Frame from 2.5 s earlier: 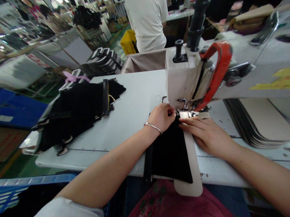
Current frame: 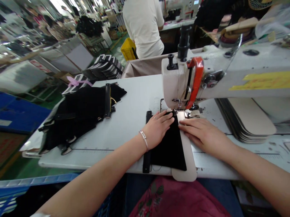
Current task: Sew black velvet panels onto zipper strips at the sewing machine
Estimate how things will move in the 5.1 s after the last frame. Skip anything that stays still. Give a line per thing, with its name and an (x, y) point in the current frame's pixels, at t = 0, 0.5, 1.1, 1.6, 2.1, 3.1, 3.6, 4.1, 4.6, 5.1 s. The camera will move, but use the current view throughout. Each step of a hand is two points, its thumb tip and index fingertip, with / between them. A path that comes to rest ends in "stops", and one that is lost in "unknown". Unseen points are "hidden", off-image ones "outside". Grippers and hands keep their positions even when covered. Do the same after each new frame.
black velvet panel with zipper: (167, 145) (165, 140) (164, 136) (163, 126) (163, 121) (159, 110) (158, 104) (157, 98) stops
beige rounded strip: (187, 149) (186, 148) (185, 143) (183, 132) (182, 127) (180, 119) (179, 116) stops
left hand: (172, 131)/(176, 124) (174, 169)/(180, 164) (176, 145)/(182, 135) (174, 132)/(180, 124) (175, 148)/(180, 147) (173, 134)/(178, 134) (173, 124)/(176, 124) (171, 117)/(175, 117) stops
right hand: (187, 136)/(179, 131) (197, 170)/(188, 162) (199, 173)/(181, 166) (197, 160)/(179, 152) (194, 155)/(182, 149) (189, 147)/(180, 140) (185, 138)/(178, 129) (183, 130)/(177, 121) (182, 129)/(177, 120) (223, 130)/(218, 122)

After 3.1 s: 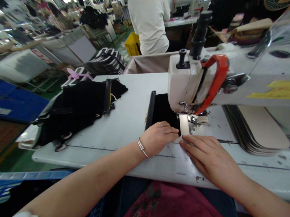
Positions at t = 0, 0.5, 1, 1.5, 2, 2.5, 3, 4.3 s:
black velvet panel with zipper: (162, 112) (162, 105) (161, 98) (160, 96) (160, 96) (157, 98) (155, 65) hidden
beige rounded strip: (184, 123) (183, 119) (181, 118) (182, 118) (180, 118) (173, 119) (166, 63) hidden
beige rounded strip: (264, 126) (264, 126) (264, 126) (264, 126) (264, 126) (229, 146) (199, 162) (182, 157)
left hand: (175, 137)/(180, 138) (175, 127)/(178, 127) (173, 119)/(177, 119) (172, 117)/(177, 119) (173, 117)/(176, 117) (168, 119)/(169, 118) (169, 122)/(173, 117) (168, 125)/(175, 122)
right hand: (191, 153)/(181, 144) (187, 142)/(180, 133) (185, 134)/(180, 124) (184, 132)/(179, 122) (231, 139)/(225, 130) unknown

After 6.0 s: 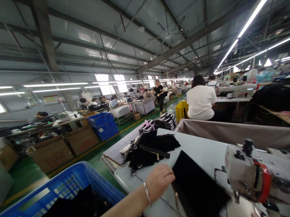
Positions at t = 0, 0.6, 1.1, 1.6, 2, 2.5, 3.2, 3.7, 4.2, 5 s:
black velvet panel with zipper: (197, 186) (191, 212) outside outside outside outside outside outside outside outside
left hand: (170, 179)/(174, 181) (197, 194)/(194, 187) (223, 195)/(225, 193) (234, 200)/(232, 202) (233, 197)/(232, 200) (232, 193)/(232, 196) outside (239, 215)/(242, 207) (238, 212)/(243, 209) outside

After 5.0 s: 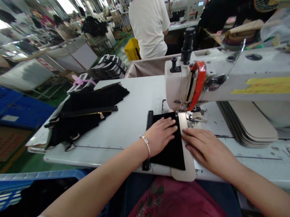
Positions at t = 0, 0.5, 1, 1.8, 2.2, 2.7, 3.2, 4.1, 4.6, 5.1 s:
black velvet panel with zipper: (166, 143) (166, 138) (165, 137) (163, 119) (163, 112) (162, 111) (161, 105) (159, 99) (160, 98) (155, 103)
beige rounded strip: (187, 151) (187, 145) (185, 141) (182, 124) (182, 120) (181, 119) (180, 117) (180, 116) (178, 117) (170, 122)
beige rounded strip: (253, 120) (253, 120) (253, 120) (253, 120) (253, 120) (253, 120) (253, 120) (253, 120) (253, 120) (251, 125)
left hand: (176, 140)/(179, 132) (176, 168)/(182, 166) (178, 146)/(183, 136) (175, 133)/(180, 128) (177, 133)/(180, 129) (176, 135)/(179, 135) (175, 126)/(178, 127) (172, 117)/(176, 119) (172, 117)/(176, 118) (169, 124)/(169, 122)
right hand: (189, 148)/(182, 139) (197, 169)/(187, 160) (197, 173)/(181, 166) (190, 150)/(179, 144) (188, 142)/(180, 136) (189, 143)/(179, 136) (186, 140)/(179, 131) (182, 133)/(178, 121) (205, 135)/(200, 130) unknown

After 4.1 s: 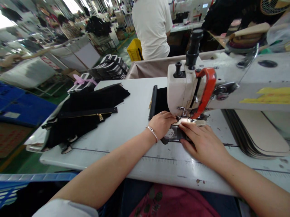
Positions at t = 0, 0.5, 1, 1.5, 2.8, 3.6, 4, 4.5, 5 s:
black velvet panel with zipper: (161, 103) (161, 102) (157, 107) (152, 81) stops
beige rounded strip: (182, 122) (180, 122) (172, 127) (162, 86) stops
beige rounded strip: (261, 130) (261, 130) (257, 134) (254, 137) (183, 173) (183, 171) (182, 164) (183, 160) (183, 159)
beige rounded strip: hidden hidden hidden hidden (218, 128) (261, 139) stops
left hand: (173, 121)/(177, 123) (173, 121)/(178, 123) (170, 128)/(170, 127) (170, 122)/(173, 115) (167, 136)/(176, 137) (168, 135)/(176, 133) (166, 132)/(175, 130) (168, 129)/(176, 127) (169, 129)/(177, 126)
right hand: (183, 139)/(180, 126) (208, 143)/(203, 138) unknown

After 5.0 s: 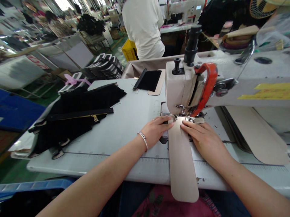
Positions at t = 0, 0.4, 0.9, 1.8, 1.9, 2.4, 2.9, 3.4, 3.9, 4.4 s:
black velvet panel with zipper: (81, 105) (81, 105) (81, 105) (157, 155) (156, 155) (164, 165) (165, 159) (167, 156) (162, 143) (164, 155)
beige rounded strip: (182, 158) (182, 159) (183, 160) (183, 163) (183, 164) (188, 167) (189, 168) (190, 167) (188, 158) (189, 166)
right hand: (190, 133)/(181, 126) (191, 134)/(181, 127) (191, 135)/(182, 128) (189, 137)/(179, 131) (185, 137)/(177, 130) (183, 139)/(175, 130) (184, 138)/(175, 128) (183, 137)/(175, 127) (190, 161)/(177, 148) (188, 161)/(178, 147)

